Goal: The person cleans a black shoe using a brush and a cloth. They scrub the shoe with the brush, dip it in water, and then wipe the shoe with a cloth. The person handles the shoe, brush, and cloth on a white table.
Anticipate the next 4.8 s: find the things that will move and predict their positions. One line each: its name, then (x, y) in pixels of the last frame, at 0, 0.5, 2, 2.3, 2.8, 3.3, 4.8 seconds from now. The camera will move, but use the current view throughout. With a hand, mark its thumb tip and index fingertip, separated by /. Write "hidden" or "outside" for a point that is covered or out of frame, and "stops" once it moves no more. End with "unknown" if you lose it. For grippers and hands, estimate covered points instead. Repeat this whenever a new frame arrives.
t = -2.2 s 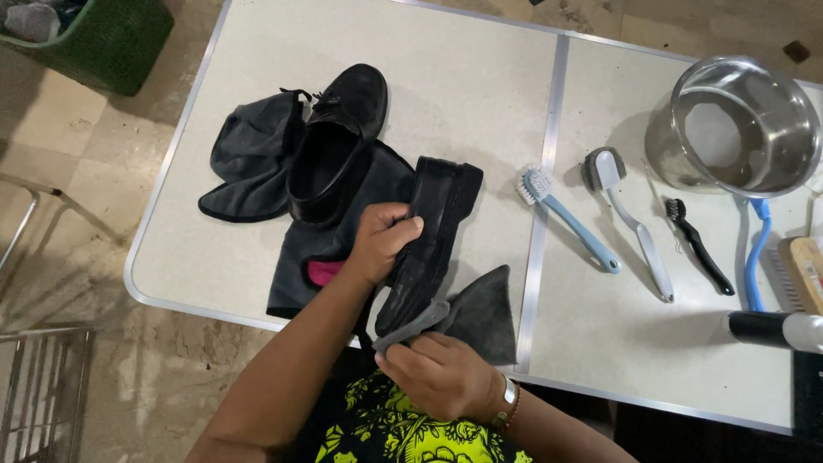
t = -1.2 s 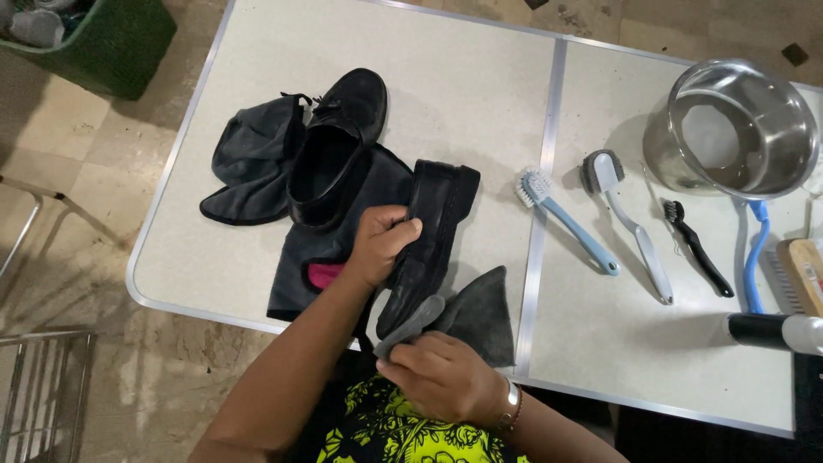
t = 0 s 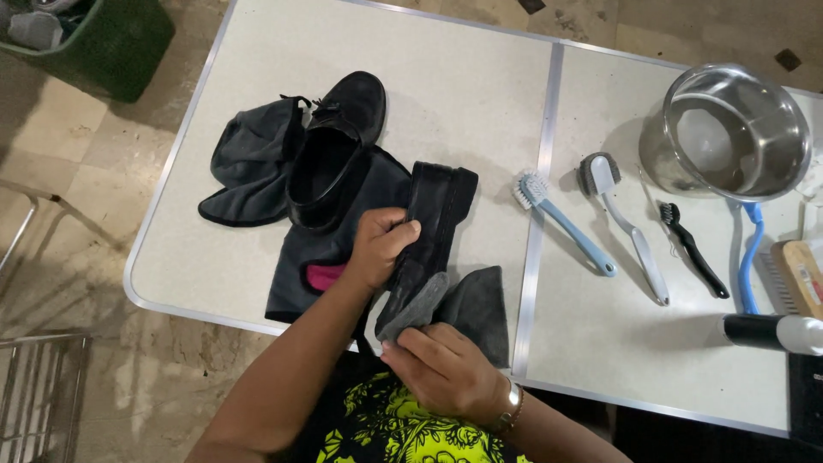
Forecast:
gray wiping cloth: (457, 310) (457, 318) (467, 275) (469, 276) (468, 281) (464, 286) (464, 293)
right hand: (384, 351)/(388, 352) (386, 370)/(388, 367) (390, 352)/(418, 277) (388, 358)/(420, 275) (388, 356)/(422, 282) (389, 355)/(420, 291) (384, 357)/(421, 289)

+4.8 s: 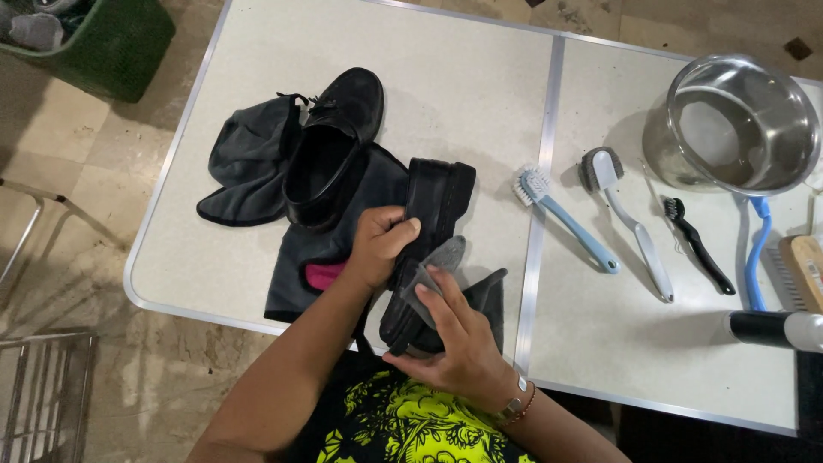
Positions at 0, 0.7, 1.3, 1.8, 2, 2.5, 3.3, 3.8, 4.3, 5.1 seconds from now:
gray wiping cloth: (463, 292) (446, 315) (445, 315) (447, 319) (452, 320) (459, 323) (494, 311) (545, 299) (615, 332) (522, 317)
left hand: (418, 222)/(391, 242) (419, 224)/(392, 244) (419, 224)/(390, 243) (419, 223)/(392, 242) (420, 222)/(389, 241) (419, 222)/(396, 241) (417, 218)/(393, 239) (417, 219)/(391, 240) (415, 219)/(393, 240) (414, 221)/(414, 234)
right hand: (382, 357)/(419, 289) (397, 365)/(390, 358) (391, 364)/(384, 353) (398, 375)/(377, 358) (395, 373)/(380, 360) (404, 373)/(389, 369) (458, 368)/(447, 361) (549, 296)/(569, 273) (642, 277)/(637, 273) (494, 274)/(500, 254)

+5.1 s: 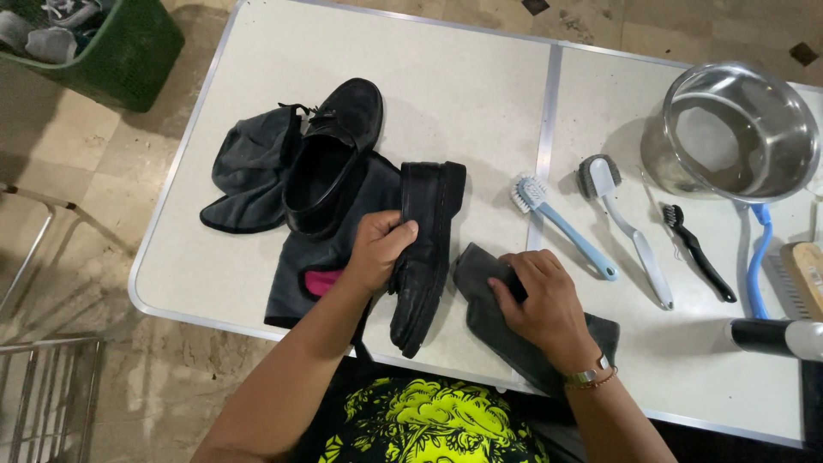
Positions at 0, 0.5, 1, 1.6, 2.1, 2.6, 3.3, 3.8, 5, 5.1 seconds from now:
right hand: (493, 281)/(499, 261) (509, 278)/(506, 273) stops

